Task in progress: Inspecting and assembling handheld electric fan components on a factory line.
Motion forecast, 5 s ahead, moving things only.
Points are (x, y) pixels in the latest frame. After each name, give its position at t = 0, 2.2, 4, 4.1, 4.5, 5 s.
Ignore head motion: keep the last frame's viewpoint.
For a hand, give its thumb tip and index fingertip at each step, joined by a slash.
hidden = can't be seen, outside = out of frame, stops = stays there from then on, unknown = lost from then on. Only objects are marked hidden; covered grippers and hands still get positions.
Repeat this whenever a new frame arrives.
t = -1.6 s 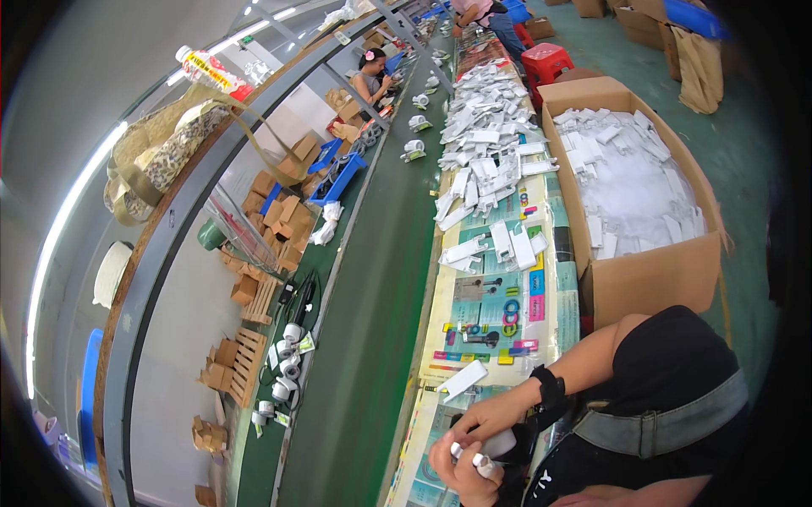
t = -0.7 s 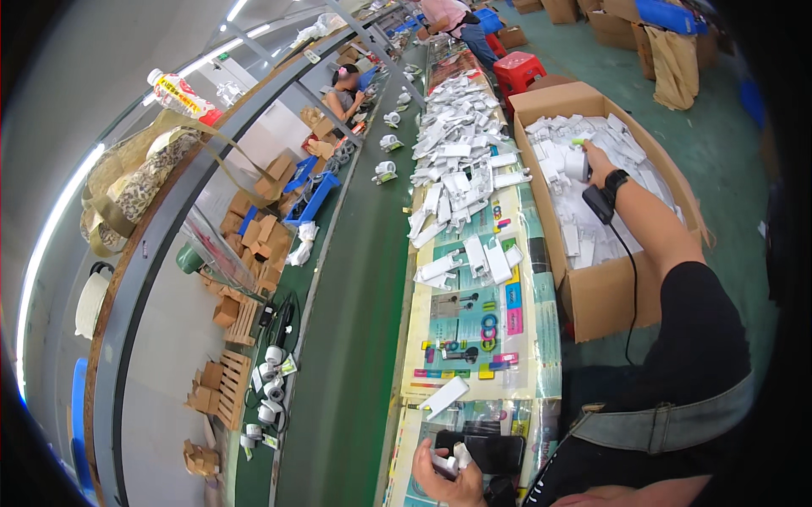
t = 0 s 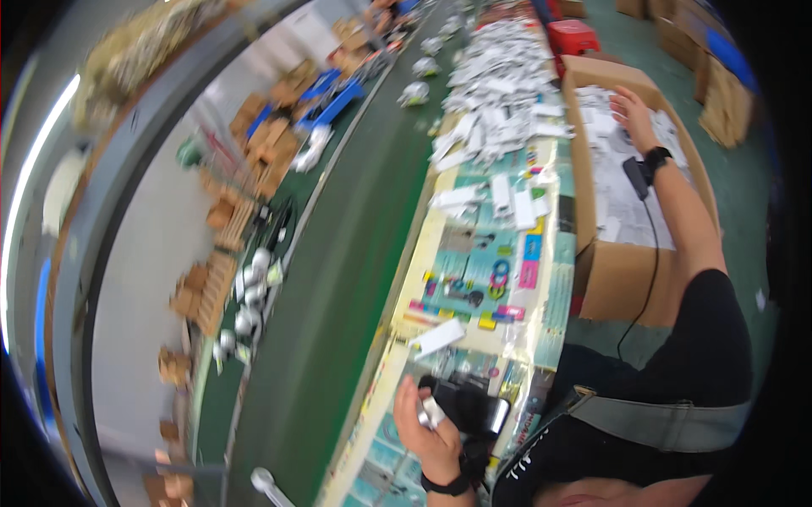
white handheld fan with green battery: hidden hidden (638, 90) (637, 85) (572, 207) (547, 217)
left hand: (428, 407)/(410, 384) outside (422, 413)/(404, 394) (430, 404)/(414, 384) (539, 288)/(523, 259) (537, 277)/(521, 228)
right hand: (619, 95)/(615, 87) outside (638, 99)/(631, 95) (636, 93)/(624, 90) (567, 222)/(529, 205) (541, 235)/(512, 231)

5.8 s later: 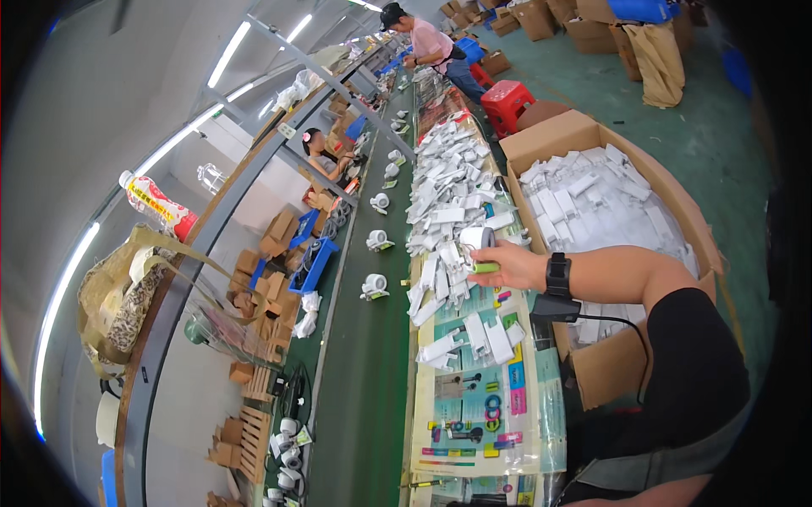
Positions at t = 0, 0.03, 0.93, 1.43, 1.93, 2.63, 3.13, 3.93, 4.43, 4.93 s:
white handheld fan with green battery: (477, 247) (477, 248) (510, 329) (388, 113) hidden hidden hidden hidden hidden hidden
white handheld fan with green battery: (374, 286) (374, 286) (374, 286) (374, 286) (374, 286) (374, 286) (373, 310) outside (463, 492) hidden
right hand: (474, 251)/(471, 249) (476, 255)/(473, 253) (515, 339)/(507, 344) (397, 163)/(400, 164) (462, 409)/(450, 409) (411, 389)/(403, 383) (390, 317)/(391, 314) outside (565, 199)/(570, 195) (537, 196)/(524, 172)

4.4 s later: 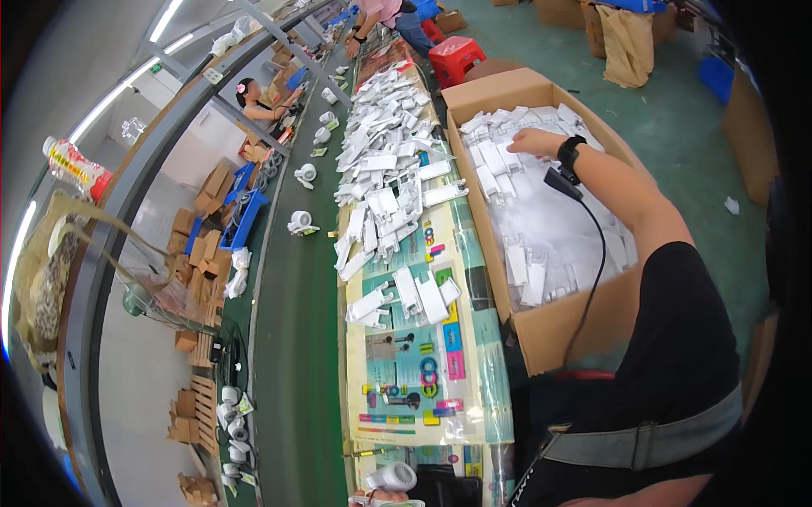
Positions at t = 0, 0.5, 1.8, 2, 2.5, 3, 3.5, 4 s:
white handheld fan with green battery: (393, 483) hidden (401, 473) (401, 481) (398, 493) (401, 496) (400, 500) (397, 506)
handful of white plastic covers: hidden (471, 131) (454, 131) (410, 216) (419, 286) stops
handful of white plastic covers: hidden hidden hidden hidden (478, 148) (480, 154) (480, 144) (425, 186)
left hand: outside/(366, 501) outside/(378, 503) outside/(379, 499) outside/(375, 499) outside outside outside outside
right hand: (508, 150)/(514, 148) (477, 147)/(465, 121) (475, 136)/(457, 125) (434, 218)/(413, 216) (473, 169)/(474, 136) (483, 177)/(493, 141) (490, 155)/(487, 133) (416, 185)/(416, 163)

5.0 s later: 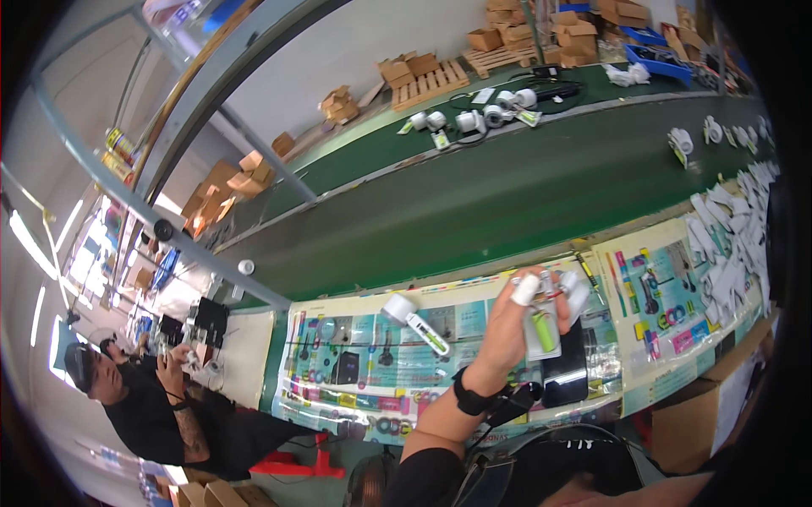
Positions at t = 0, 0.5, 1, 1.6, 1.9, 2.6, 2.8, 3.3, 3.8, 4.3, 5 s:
white handheld fan with green battery: (551, 318) (535, 312) (567, 320) (585, 340) (590, 332) (606, 308) (618, 308) (624, 314) (624, 320) (615, 328) (604, 339)
left hand: (529, 279)/(556, 279) (524, 266)/(547, 272) (562, 275)/(580, 279) (575, 296)/(593, 295) (567, 292)/(588, 285) (580, 320)/(593, 315) (586, 336)/(597, 329) (586, 341)/(590, 322) (591, 341)/(591, 324) (592, 351)/(590, 329) (596, 354)/(600, 351)

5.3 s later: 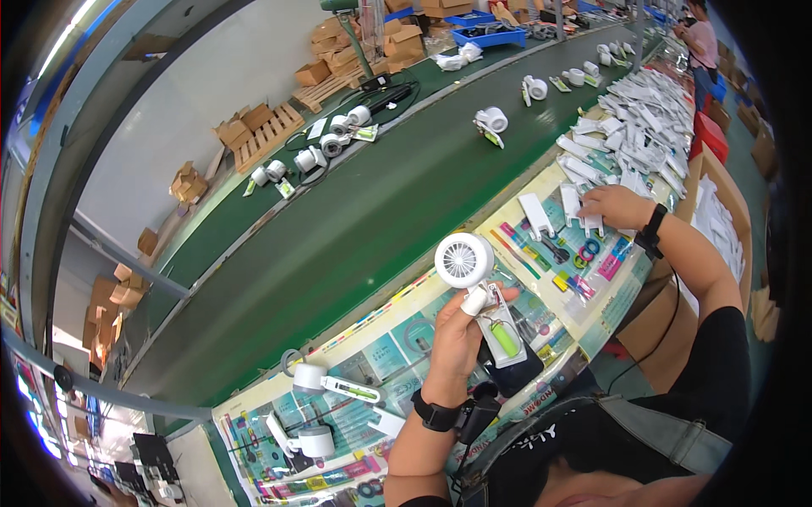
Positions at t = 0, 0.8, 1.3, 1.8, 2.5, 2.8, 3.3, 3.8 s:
white handheld fan with green battery: (477, 289) (422, 281) (405, 286) (390, 312) (391, 317) (364, 245) (298, 252) (272, 283)
white handheld fan with green battery: (491, 124) (491, 124) (491, 124) (491, 124) (491, 124) (491, 124) (466, 140) (385, 248)
white plastic handle cover: (591, 215) (589, 206) (497, 270) (442, 304) (453, 303) (383, 280) (338, 290) (275, 302)
left hand: (474, 290)/(495, 282) (420, 285)/(428, 263) (409, 290)/(414, 265) (415, 300)/(398, 277) (394, 318)/(379, 291) (368, 254)/(358, 251) (301, 264)/(282, 259) (374, 271)/(397, 258)
right hand: (600, 216)/(582, 215) (594, 212)/(584, 204) (484, 283)/(460, 243) (436, 310)/(422, 269) (454, 329)/(457, 315) (472, 270)/(472, 269) (461, 175)/(457, 172) (447, 244)/(435, 244)

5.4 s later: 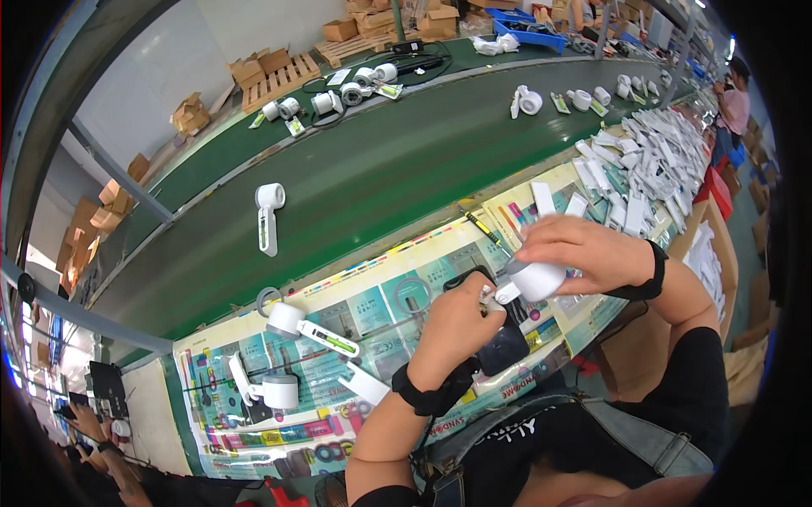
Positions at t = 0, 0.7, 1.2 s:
white handheld fan with green battery: (527, 284) (567, 290) (491, 261)
white plastic handle cover: (575, 207) (575, 207) (568, 222)
left hand: (498, 310)/(490, 290) (517, 336)/(509, 318) (473, 274)/(493, 270)
right hand: (554, 281)/(524, 253) (556, 320)/(528, 277) (578, 218)/(565, 212)

